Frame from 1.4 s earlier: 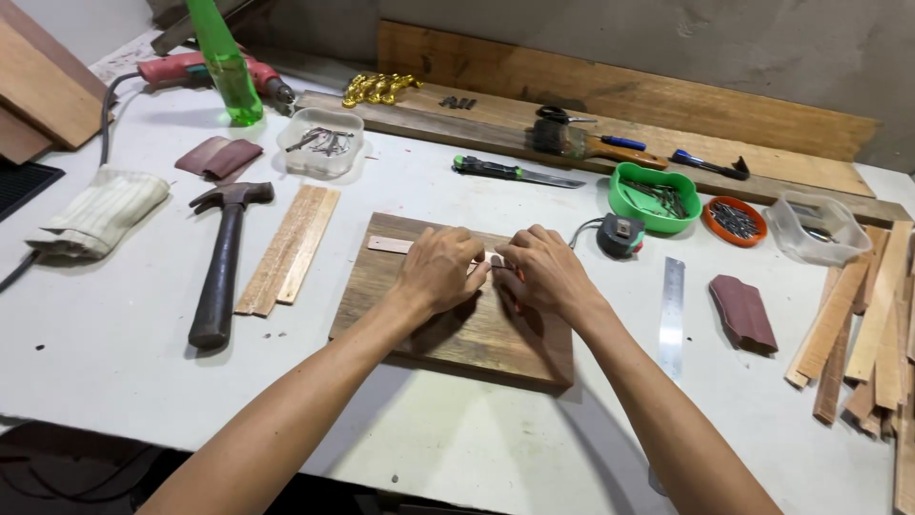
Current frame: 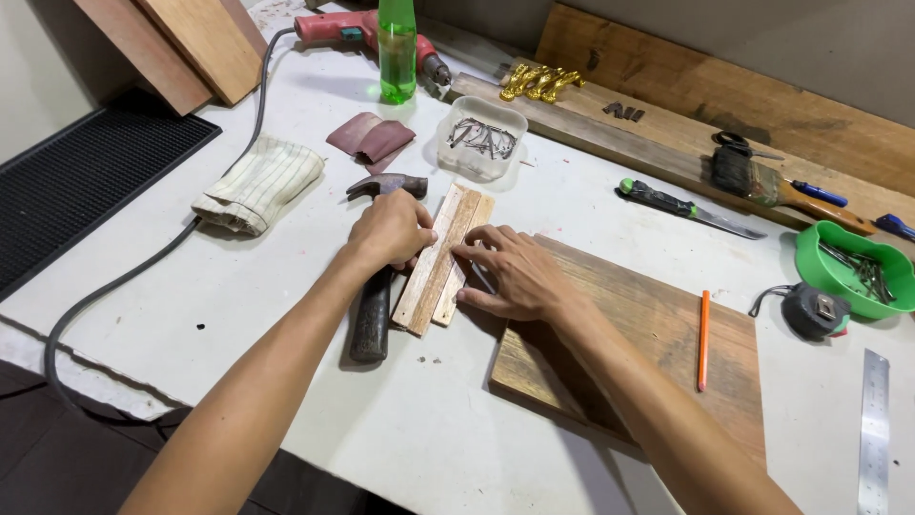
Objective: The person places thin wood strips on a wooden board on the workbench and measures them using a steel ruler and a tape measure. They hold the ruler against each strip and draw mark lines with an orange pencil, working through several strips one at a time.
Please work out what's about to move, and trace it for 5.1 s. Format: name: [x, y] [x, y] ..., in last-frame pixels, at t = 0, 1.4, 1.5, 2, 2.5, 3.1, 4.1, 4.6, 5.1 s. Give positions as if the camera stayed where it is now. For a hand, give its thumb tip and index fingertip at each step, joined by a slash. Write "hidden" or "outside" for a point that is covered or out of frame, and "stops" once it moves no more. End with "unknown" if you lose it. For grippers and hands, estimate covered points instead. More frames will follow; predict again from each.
short pale wood strip: [430, 257] [465, 265] [465, 264] [467, 265] [464, 267] [473, 277] stops
left hand: [434, 236]/[429, 233] [471, 244]/[463, 244] [470, 244]/[460, 243] [464, 272]/[466, 241] [459, 255]/[456, 257] [535, 311]/[543, 259] outside outside outside
right hand: [454, 297]/[454, 249] [488, 277]/[482, 253] [492, 278]/[483, 257] [493, 280]/[481, 259] [483, 277]/[483, 263] [609, 344]/[611, 286] outside outside outside

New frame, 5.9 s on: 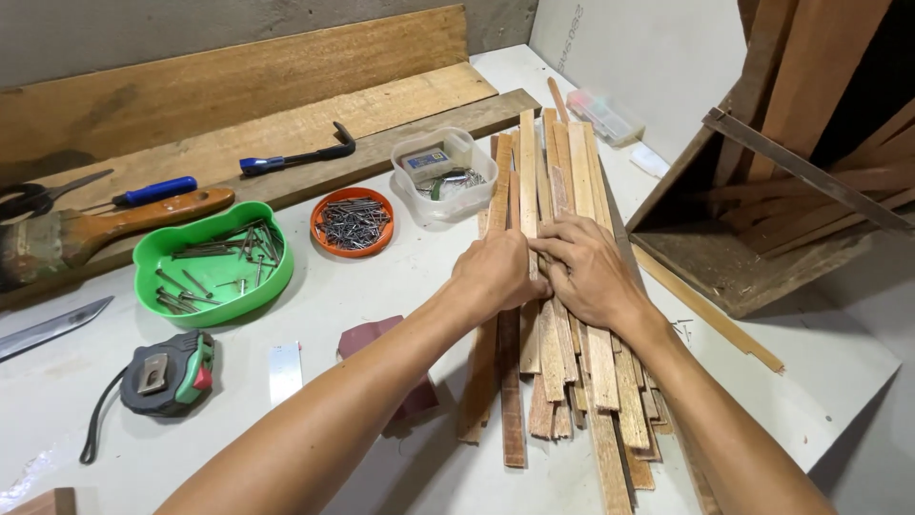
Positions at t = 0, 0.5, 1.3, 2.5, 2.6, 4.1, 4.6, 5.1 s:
long reddish wood strip: [529, 236] [529, 241] outside outside outside hidden hidden hidden
left hand: [543, 292]/[509, 264] [535, 271]/[514, 290] outside outside outside outside outside outside
right hand: [556, 262]/[537, 241] [550, 263]/[544, 223] [316, 432]/[289, 387] outside outside outside outside/[228, 488] outside

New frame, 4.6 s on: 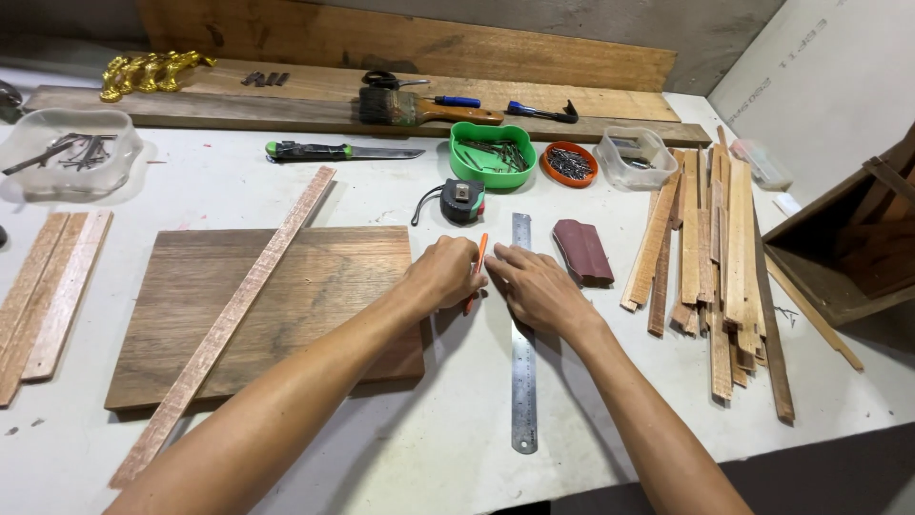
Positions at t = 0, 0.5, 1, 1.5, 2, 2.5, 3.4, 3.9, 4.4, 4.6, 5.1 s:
long reddish wood strip: [236, 312] [236, 312] [189, 298] [208, 255] [234, 256] [213, 254] [198, 250] [215, 246] [228, 250] stops
left hand: [484, 282]/[471, 274] [363, 252]/[352, 241] [275, 270]/[277, 265] [301, 259]/[301, 248] [278, 261]/[269, 257] [261, 261]/[255, 250] [283, 257]/[288, 246] [302, 256]/[296, 251] [319, 271]/[304, 250] [370, 287]/[361, 265] [457, 253]/[454, 221]
right hand: [508, 288]/[489, 256] [393, 269]/[382, 239] [301, 263]/[287, 231] [327, 264]/[330, 241] [338, 256]/[345, 245] [339, 258]/[344, 245] [377, 247]/[390, 230] [386, 254]/[402, 237] [418, 284]/[422, 247] [476, 294]/[486, 271] [517, 266]/[524, 233]

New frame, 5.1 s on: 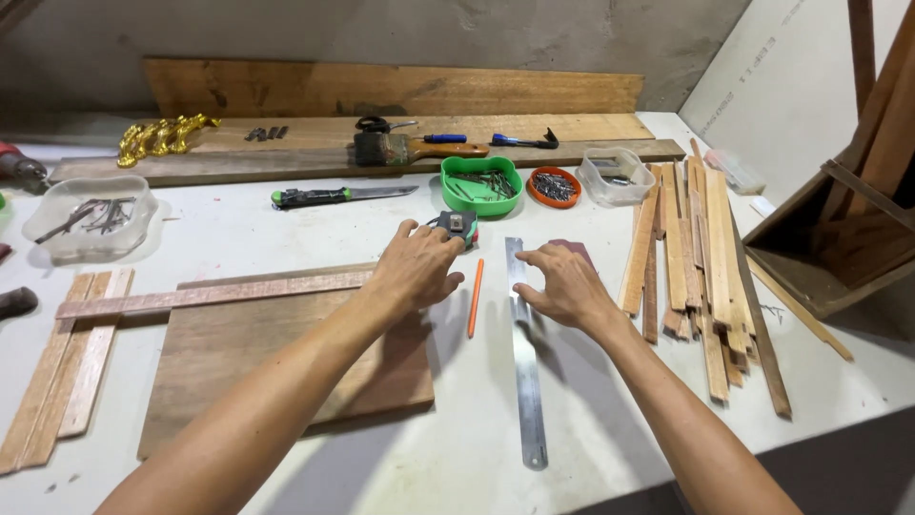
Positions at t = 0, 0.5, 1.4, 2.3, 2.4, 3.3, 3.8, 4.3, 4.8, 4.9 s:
black and green tape measure: [456, 229] [458, 232] [392, 243] [297, 263] [292, 265] [288, 276] [283, 272] [275, 266] [283, 276] [288, 275]
left hand: [460, 281]/[454, 251] [471, 249]/[451, 211] [394, 236]/[389, 227] [301, 263]/[309, 262] [298, 267]/[303, 263] [302, 268]/[297, 272] [305, 263]/[293, 263] [298, 288]/[273, 253] [304, 306]/[288, 270] [301, 298]/[297, 276]
right hand: [519, 289]/[522, 256] [486, 228]/[487, 215] [410, 234]/[400, 226] [403, 251]/[404, 254] [405, 254]/[406, 257] [403, 263]/[402, 265] [401, 262]/[400, 266] [395, 263]/[392, 259] [403, 272]/[395, 269] [403, 270]/[396, 269]

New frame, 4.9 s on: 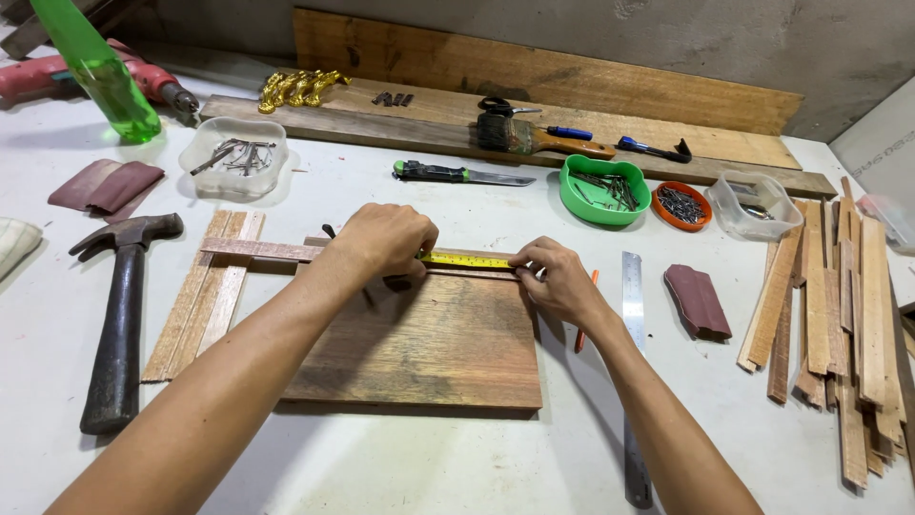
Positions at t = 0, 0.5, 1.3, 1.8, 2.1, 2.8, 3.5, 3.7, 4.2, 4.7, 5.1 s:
orange pencil: [585, 312] [585, 312] [578, 272] [499, 238] [515, 242] [507, 251] [535, 242] [536, 245] [562, 215] [509, 215] [499, 215]
black and green tape measure: [405, 250] [408, 251] [403, 252] [402, 242] [405, 243] [409, 241] [405, 242] [401, 236] [355, 239] [329, 238] [327, 235]
left hand: [420, 278]/[418, 254] [435, 284]/[424, 241] [421, 290]/[424, 239] [422, 265]/[421, 237] [421, 264]/[420, 243] [422, 262]/[421, 239] [412, 266]/[420, 245] [407, 257]/[417, 235] [361, 262]/[374, 239] [338, 264]/[350, 236] [334, 263]/[351, 234]
right hand: [522, 271]/[513, 268] [545, 276]/[522, 257] [560, 290]/[558, 293] [470, 253]/[469, 246] [480, 250]/[482, 249] [475, 258]/[480, 258] [497, 236]/[500, 236] [500, 238]/[505, 236] [530, 204]/[527, 214] [475, 214]/[477, 223] [463, 214]/[466, 224]

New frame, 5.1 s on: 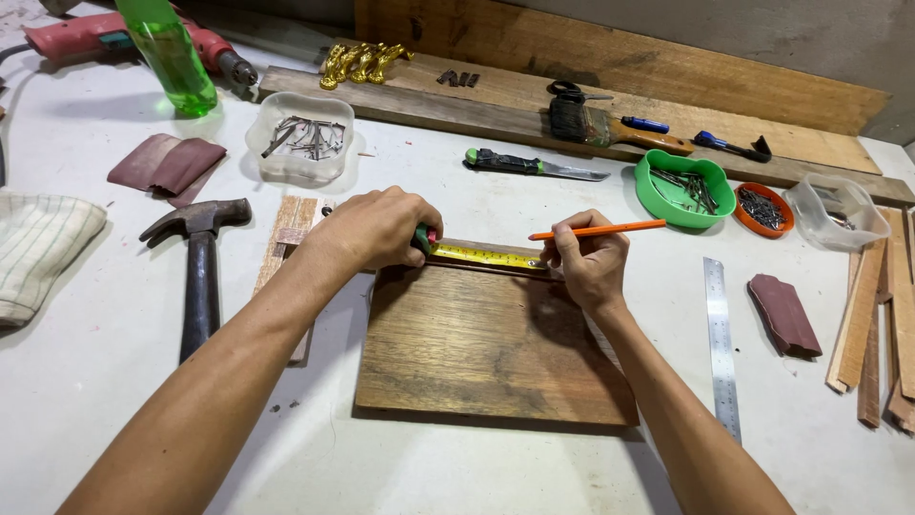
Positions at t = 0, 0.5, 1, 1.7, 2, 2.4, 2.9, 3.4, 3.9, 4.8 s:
orange pencil: [599, 230] [545, 261] [512, 266] [546, 251] [555, 243] [526, 231] [512, 226] [424, 254] [413, 255] [451, 237]
black and green tape measure: [413, 240] [412, 241] [408, 242] [405, 243] [365, 235] [318, 227] stops
left hand: [422, 271]/[435, 239] [417, 270]/[430, 240] [415, 271]/[425, 243] [409, 271]/[424, 243] [373, 262]/[391, 233] [322, 256]/[345, 227] [327, 255]/[350, 224] stops
right hand: [558, 226]/[558, 236] [511, 259]/[511, 262] [483, 268]/[483, 262] [509, 248]/[510, 252] [520, 236]/[517, 238] [498, 234]/[495, 227] [491, 228]/[487, 224] [409, 261]/[407, 252] [404, 257]/[403, 249] [431, 236]/[427, 240]

